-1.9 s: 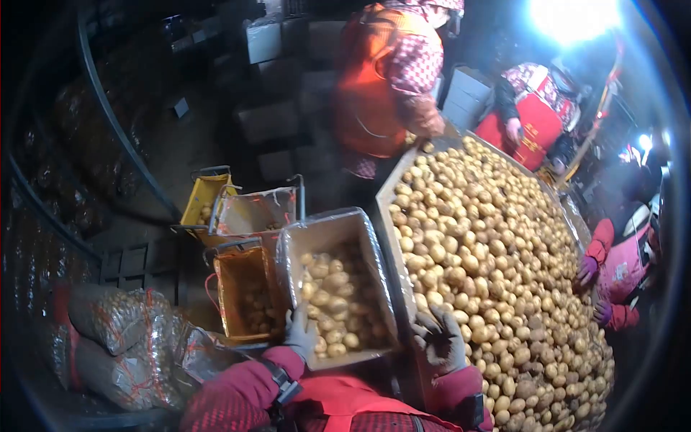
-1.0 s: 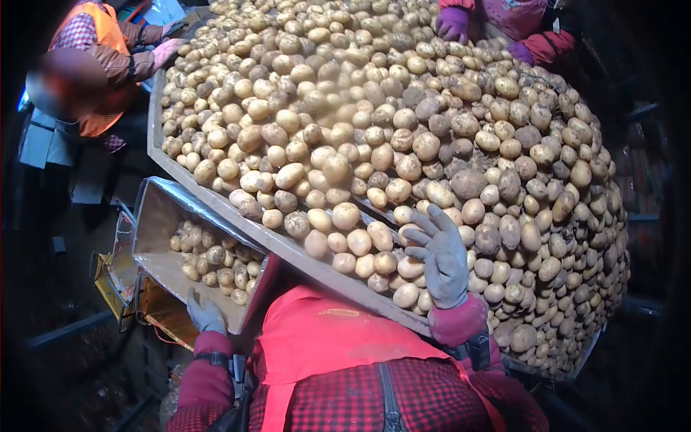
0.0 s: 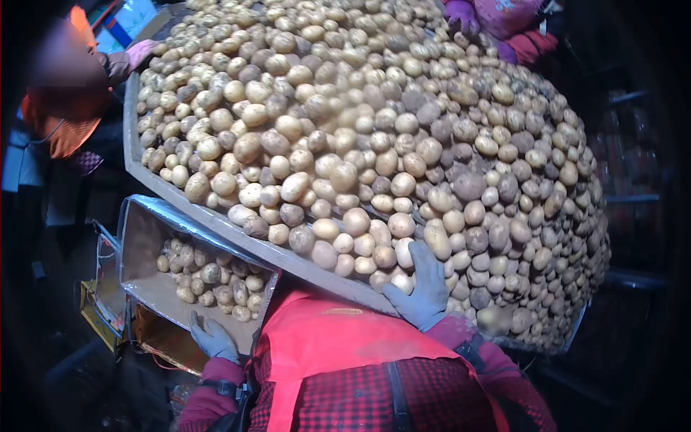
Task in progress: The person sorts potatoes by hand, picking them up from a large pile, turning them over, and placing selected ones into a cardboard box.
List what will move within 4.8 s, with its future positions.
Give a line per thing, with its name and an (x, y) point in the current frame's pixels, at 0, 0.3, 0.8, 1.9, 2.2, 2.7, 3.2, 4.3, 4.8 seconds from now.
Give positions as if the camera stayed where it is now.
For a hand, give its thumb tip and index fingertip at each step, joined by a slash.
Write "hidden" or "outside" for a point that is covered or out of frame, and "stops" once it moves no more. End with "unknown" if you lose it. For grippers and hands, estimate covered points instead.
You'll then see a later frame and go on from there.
left hand: (208, 321)/(192, 312) (209, 322)/(191, 313) (209, 321)/(190, 312) (215, 243)/(200, 220) (261, 96)/(263, 77) (274, 85)/(267, 80) (277, 93)/(271, 88) (419, 105)/(419, 91) (434, 149)/(434, 149)
right hand: (385, 287)/(413, 246) (357, 228)/(392, 183) (340, 108)/(354, 80) (417, 222)/(423, 190) (414, 197)/(413, 170) (440, 183)/(440, 162) (440, 182)/(441, 162) (441, 179)/(443, 163) (439, 184)/(459, 154)

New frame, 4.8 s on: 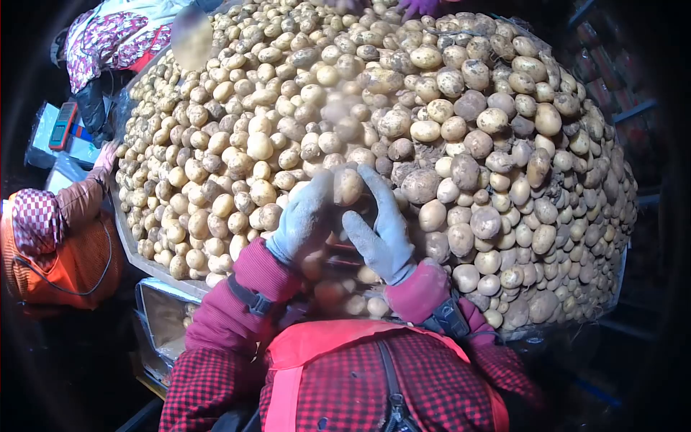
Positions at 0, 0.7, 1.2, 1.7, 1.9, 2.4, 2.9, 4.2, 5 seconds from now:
large oblong dirt-speckled potato: (382, 81) (382, 81) (382, 81) (382, 81) (382, 81) (382, 81) (382, 81) (388, 68) hidden
smooth oval tan potato: hidden hidden hidden hidden hidden hidden (345, 233) (382, 233) (378, 246)
left hand: (332, 176)/(348, 169) (362, 236)/(353, 186) (353, 223)/(354, 184) (374, 233)/(369, 194) (373, 212)/(375, 193) (343, 197)/(349, 182) (323, 173)/(322, 160) (395, 89)/(386, 61) (361, 229)/(379, 177)
right hand: (349, 214)/(363, 169) (378, 200)/(336, 207) (362, 222)/(345, 203) (354, 240)/(370, 192) (358, 231)/(366, 185) (355, 228)/(355, 182) (356, 224)/(343, 204) (401, 201)/(363, 199) (369, 235)/(349, 212)

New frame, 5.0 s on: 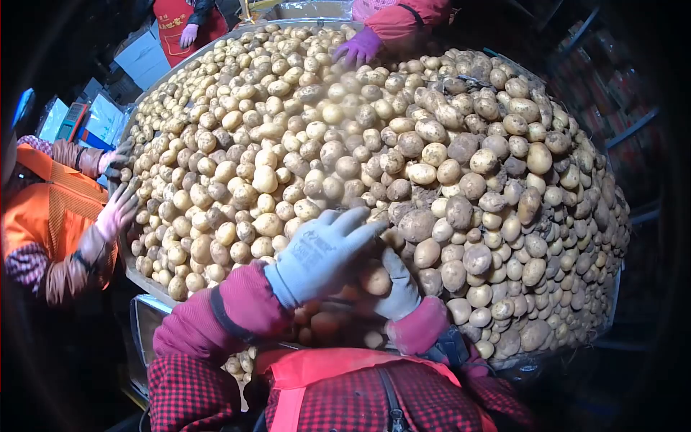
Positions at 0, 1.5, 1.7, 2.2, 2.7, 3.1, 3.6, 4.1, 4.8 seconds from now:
large oblong dirt-speckled potato: hidden (369, 260) (367, 260) (364, 262) (370, 250) (370, 254) (377, 263) (391, 252) (334, 313)
smooth oval tan potato: (376, 281) (376, 294) (375, 295) (375, 295) (375, 290) (376, 298) (385, 299) (396, 292) (346, 359)
round pale potato: hidden hidden hidden hidden hidden hidden hidden (330, 185) (300, 341)
left hand: (361, 265)/(380, 218) (291, 238)/(298, 220) (270, 180)/(274, 163) (346, 144)/(332, 133) (287, 226)/(288, 197) (261, 261)/(256, 231) (317, 151)/(325, 132) (336, 204)/(335, 160) (268, 390)/(241, 371)
right hand: (368, 270)/(349, 248) (392, 246)/(353, 254) (391, 246)/(354, 254) (394, 247)/(356, 255) (393, 243)/(356, 251) (401, 252)/(355, 256) (424, 247)/(375, 247) (434, 246)/(383, 242) (353, 317)/(302, 327)

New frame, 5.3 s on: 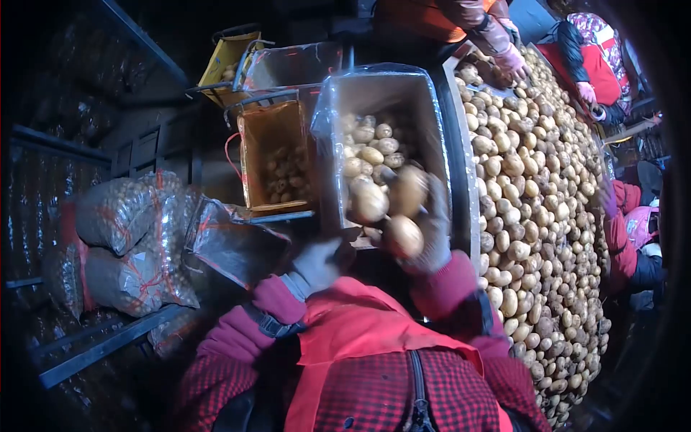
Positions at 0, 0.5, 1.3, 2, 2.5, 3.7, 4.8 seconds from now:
left hand: (350, 254)/(355, 236) (381, 217)/(388, 200) (495, 254)/(516, 232) (545, 164)/(544, 152) (565, 233)/(579, 228) (572, 189)/(583, 184) (539, 148)/(548, 139)
right hand: (398, 221)/(406, 172) (444, 202)/(423, 187) (516, 317)/(513, 297) (513, 314)/(504, 295) (551, 302)/(544, 279) (547, 293)/(541, 273) (552, 296)/(545, 274)

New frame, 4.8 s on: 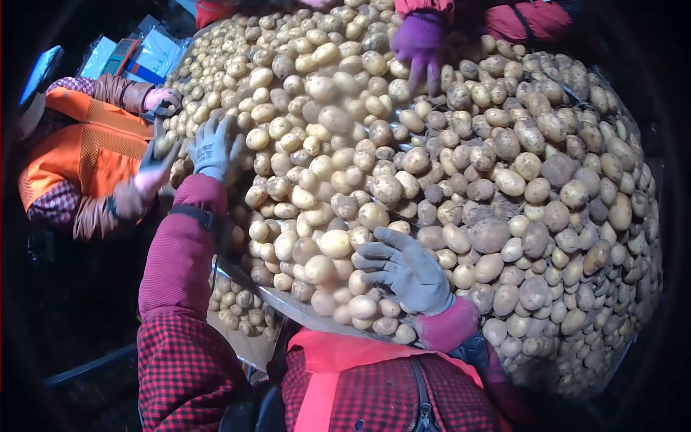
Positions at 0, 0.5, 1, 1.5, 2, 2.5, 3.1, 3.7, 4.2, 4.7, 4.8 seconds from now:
left hand: (239, 139)/(231, 120) (325, 175)/(322, 159) (307, 235)/(316, 204) (415, 127)/(420, 116) (345, 186)/(355, 169) (359, 145)/(379, 125) (322, 97)/(327, 86) (370, 149)/(376, 139) (371, 143)/(366, 132) (405, 258)/(422, 222) (393, 214)/(406, 178)
right hand: (411, 248)/(377, 233) (411, 252)/(379, 234) (425, 249)/(381, 226) (426, 244)/(380, 247) (413, 252)/(382, 245) (413, 249)/(377, 242) (412, 248)/(377, 244) (410, 249)/(377, 242) (415, 254)/(386, 230) (410, 253)/(397, 225) (428, 242)/(396, 225)

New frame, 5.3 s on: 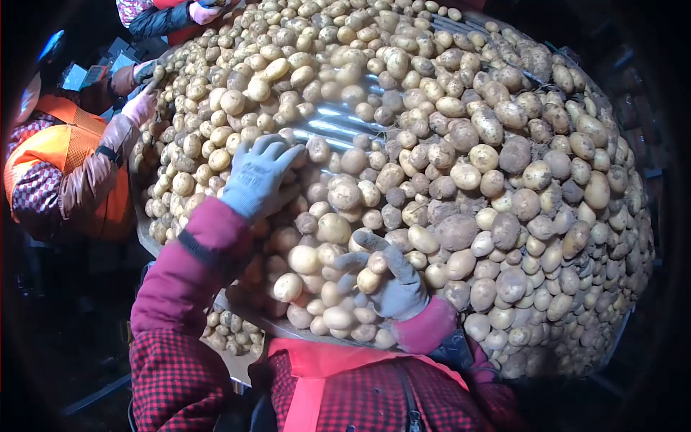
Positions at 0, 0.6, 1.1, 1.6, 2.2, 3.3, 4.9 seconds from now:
small pale yellow potato: (368, 280) (365, 281) (384, 294) (392, 288) (392, 289) (393, 296) hidden
small round tan potato: (378, 261) (377, 263) (397, 276) (405, 272) (405, 272) (407, 278) hidden
left hand: (298, 183)/(303, 146) (218, 176)/(213, 162) (357, 210)/(380, 191) (287, 130)/(294, 110) (290, 196)/(298, 180) (316, 162)/(317, 157) (376, 297)/(397, 264)
right hand: (387, 248)/(351, 239) (392, 250)/(357, 237) (417, 261)/(377, 251) (423, 255)/(385, 244) (422, 256)/(385, 245) (426, 261)/(386, 250) (425, 260)/(413, 236)

